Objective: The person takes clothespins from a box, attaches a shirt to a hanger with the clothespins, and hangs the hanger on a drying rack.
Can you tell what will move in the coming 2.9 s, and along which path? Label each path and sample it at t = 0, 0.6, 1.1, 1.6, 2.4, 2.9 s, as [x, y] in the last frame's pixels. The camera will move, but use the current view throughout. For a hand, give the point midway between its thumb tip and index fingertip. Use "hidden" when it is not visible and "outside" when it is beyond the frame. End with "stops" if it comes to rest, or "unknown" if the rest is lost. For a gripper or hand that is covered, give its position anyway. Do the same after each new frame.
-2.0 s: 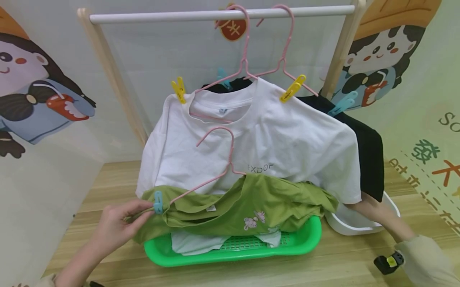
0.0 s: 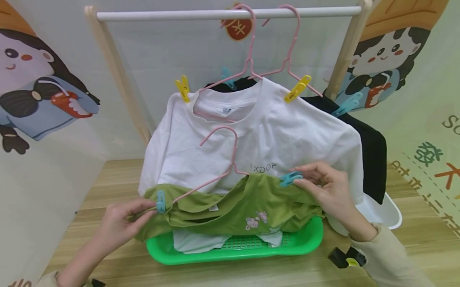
green T-shirt: [242, 207] [240, 210] [240, 211] [238, 205] [227, 161] hidden
pink wire hanger: [233, 164] [233, 170] [231, 168] [228, 158] [228, 61] hidden
blue clothespin: [290, 179] [280, 181] [278, 178] [281, 171] [296, 91] hidden
blue clothespin: [161, 202] [160, 205] [161, 205] [156, 195] [145, 110] hidden
left hand: [159, 206] [155, 209] [159, 209] [155, 197] [146, 119] unknown
right hand: [286, 174] [272, 177] [276, 183] [278, 176] [298, 108] unknown

